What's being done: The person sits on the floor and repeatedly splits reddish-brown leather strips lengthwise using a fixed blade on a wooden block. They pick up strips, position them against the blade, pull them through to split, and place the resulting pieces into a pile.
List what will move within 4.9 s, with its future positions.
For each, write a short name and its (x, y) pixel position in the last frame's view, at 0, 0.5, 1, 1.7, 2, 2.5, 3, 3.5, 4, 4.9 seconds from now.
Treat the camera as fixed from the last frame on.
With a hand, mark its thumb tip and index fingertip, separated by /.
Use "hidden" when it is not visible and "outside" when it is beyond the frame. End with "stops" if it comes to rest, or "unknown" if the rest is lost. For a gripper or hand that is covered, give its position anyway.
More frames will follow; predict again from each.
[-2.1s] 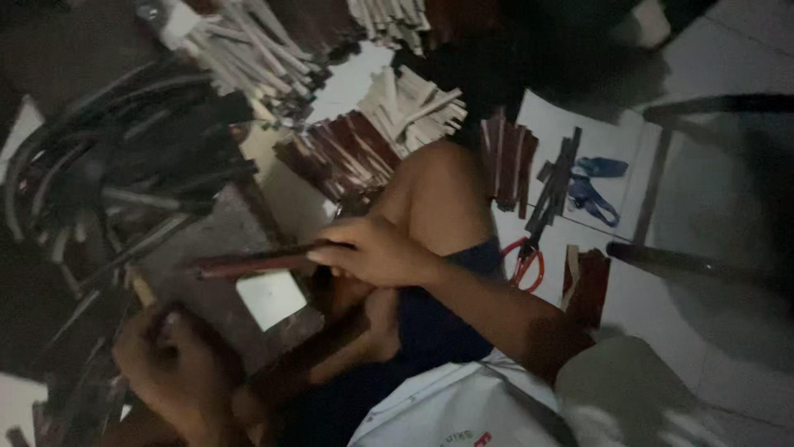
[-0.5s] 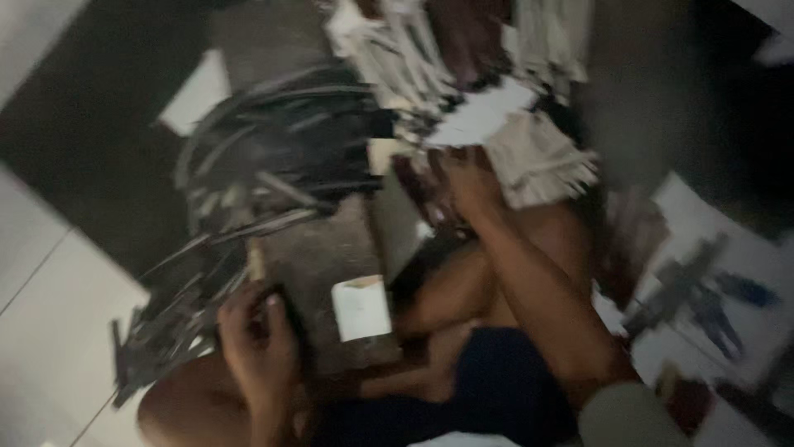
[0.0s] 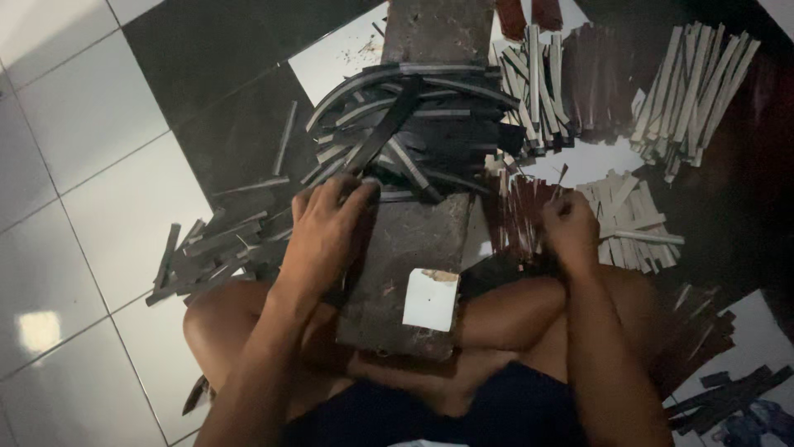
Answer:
reddish-brown leather strip: (557, 189) (537, 270) (389, 292) (339, 288) (333, 287) (337, 287) (337, 283) (348, 280) (369, 287) (374, 292)
black strip: (361, 199) (373, 269) (358, 300) hidden hidden hidden hidden hidden hidden hidden
left hand: (363, 211)/(374, 181) (339, 314)/(359, 282) (318, 324)/(328, 298) (302, 293)/(301, 273) (303, 286)/(301, 271) (310, 280)/(303, 269) (311, 290)/(314, 271) (338, 330)/(333, 286) (339, 316)/(338, 280) (374, 332)/(372, 291)
right hand: (546, 202)/(557, 204) (537, 252)/(531, 253) (389, 294)/(391, 293) (348, 290)/(356, 289) (342, 291)/(347, 285) (345, 289)/(351, 282) (354, 289)/(356, 275) (363, 290)/(360, 271) (395, 291)/(401, 283) (407, 297)/(414, 289)

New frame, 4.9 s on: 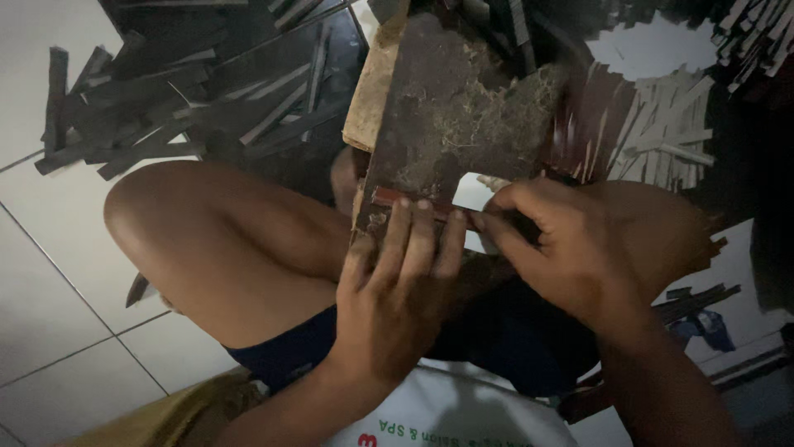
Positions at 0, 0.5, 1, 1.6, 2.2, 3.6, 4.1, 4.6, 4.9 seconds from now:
reddish-brown leather strip: (444, 212) (454, 215) (456, 217) (467, 222) (474, 231) (600, 339) (746, 304) hidden hidden
left hand: (441, 266)/(457, 216) (453, 272)/(473, 217) (486, 284)/(513, 236) (499, 289)/(521, 234) (507, 299)/(527, 251) (528, 334)/(522, 288) (466, 260)/(463, 243) (440, 86)/(447, 18) outside
right hand: (490, 223)/(498, 213) (520, 228)/(514, 218) (527, 235)/(526, 218) (533, 244)/(518, 232) (536, 257)/(524, 246) (610, 379)/(610, 362) (725, 306)/(745, 303) (660, 55)/(670, 47) (574, 86)/(604, 57)

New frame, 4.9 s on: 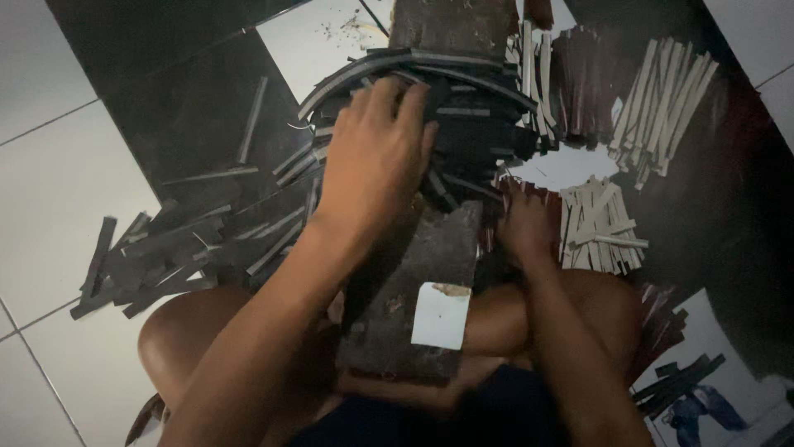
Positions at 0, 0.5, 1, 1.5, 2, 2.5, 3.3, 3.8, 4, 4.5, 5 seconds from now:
reddish-brown leather strip: hidden hidden (570, 283) (490, 357) (384, 330) (373, 327) (395, 337) (404, 342) (408, 346) (385, 335) (397, 332)
black strip: hidden hidden (444, 150) (430, 368) (372, 336) hidden hidden hidden hidden hidden hidden
left hand: (428, 131)/(421, 86) (432, 132)/(422, 110) (446, 165)/(446, 134) (386, 343)/(373, 319) (342, 326)/(344, 304) (344, 323)/(340, 302) (358, 345)/(366, 327) (385, 382)/(385, 335) (392, 389)/(394, 344) (389, 409)/(379, 338) (381, 367)/(387, 329)
right hand: (499, 208)/(516, 187) (522, 203)/(534, 204) (583, 258)/(581, 246) (502, 355)/(502, 339) (392, 328)/(396, 324) (385, 330)/(392, 325) (413, 341)/(423, 336) (420, 344)/(432, 336) (419, 348)/(432, 341) (399, 334)/(411, 321) (446, 344)/(452, 332)

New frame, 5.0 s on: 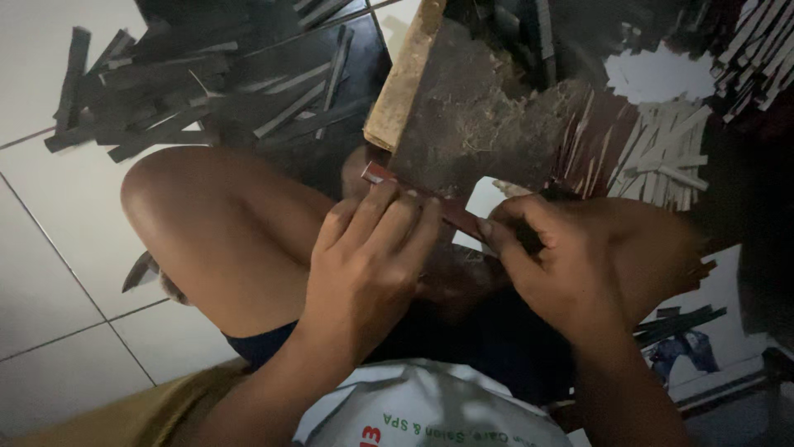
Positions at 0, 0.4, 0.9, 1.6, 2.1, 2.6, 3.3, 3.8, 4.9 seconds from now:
reddish-brown leather strip: (437, 205) (438, 202) (439, 214) (441, 215) (481, 239) (541, 311) (728, 333) hidden hidden
left hand: (415, 238)/(430, 197) (435, 258)/(467, 214) (485, 295)/(488, 233) (483, 306)/(496, 245) (494, 316)/(492, 286) (558, 315)/(551, 314) (560, 278)/(555, 272) (499, 133)/(515, 92) (561, 187)/(572, 64)
right hand: (489, 229)/(495, 219) (488, 226)/(497, 211) (515, 249)/(517, 237) (511, 280)/(508, 250) (529, 289)/(531, 273) (556, 373)/(536, 367) (690, 381)/(673, 373) (634, 177)/(649, 156) (648, 144)/(649, 136)

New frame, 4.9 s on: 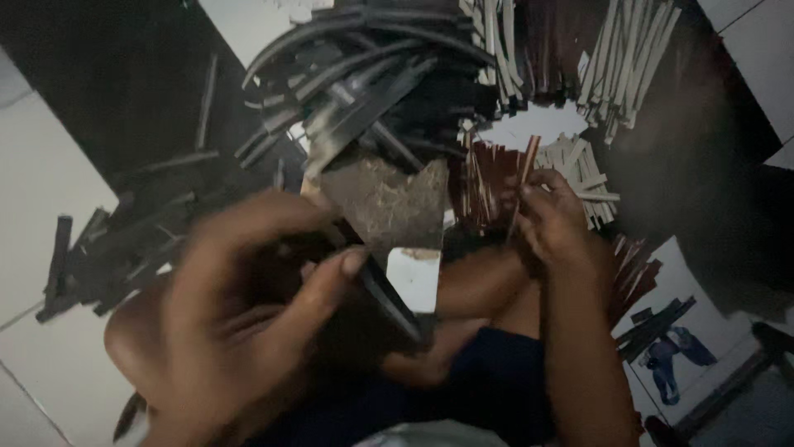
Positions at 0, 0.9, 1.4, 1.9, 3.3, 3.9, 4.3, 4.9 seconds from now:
reddish-brown leather strip: (522, 189) (359, 295) (348, 294) (354, 304) (359, 290) stops
black strip: (378, 281) (346, 303) hidden hidden hidden hidden hidden hidden
left hand: (339, 272)/(307, 212) (314, 284)/(307, 260) (323, 274)/(310, 257) (324, 287)/(329, 274) (335, 303)/(337, 286) (359, 334)/(373, 305) (375, 347)/(374, 313) (387, 357)/(395, 334)
right hand: (526, 186)/(525, 179) (364, 295)/(369, 288) (358, 293)/(363, 286) (367, 315)/(378, 312) (399, 314)/(407, 307) (399, 318)/(408, 310) (419, 333)/(424, 323) (438, 341)/(426, 318)

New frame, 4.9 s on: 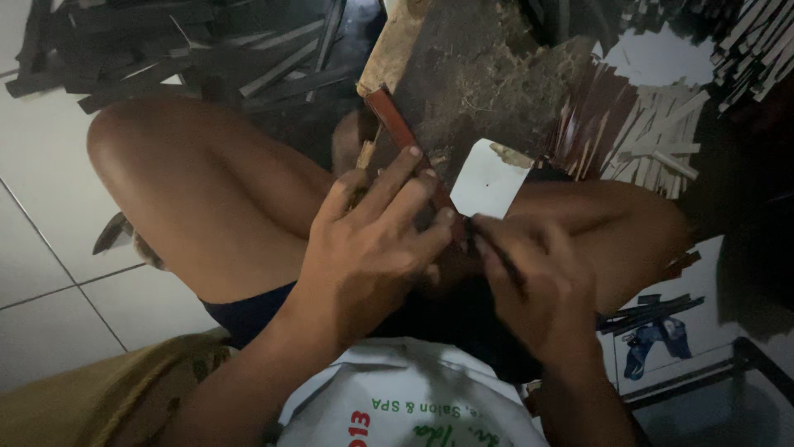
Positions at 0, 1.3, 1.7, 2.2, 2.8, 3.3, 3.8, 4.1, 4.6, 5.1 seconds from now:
reddish-brown leather strip: (419, 164) (443, 235) (491, 236) (519, 275) (553, 321) (592, 377) (624, 419) (617, 396) (621, 331) (660, 201)
left hand: (430, 244)/(447, 222) (425, 235)/(435, 211) (501, 296)/(497, 267) (521, 327)/(520, 309) (545, 387)/(551, 361) outside/(605, 415) outside/(639, 439) (661, 433)/(646, 410) (707, 302)/(671, 297) (657, 229)/(644, 212)
right hand: (485, 247)/(482, 218) (486, 272)/(508, 252) (517, 303)/(526, 280) (535, 331)/(529, 312) (555, 402)/(562, 390) (561, 417)/(548, 397) outside/(560, 422) (566, 415)/(557, 391) (595, 334)/(573, 310) (628, 245)/(605, 214)

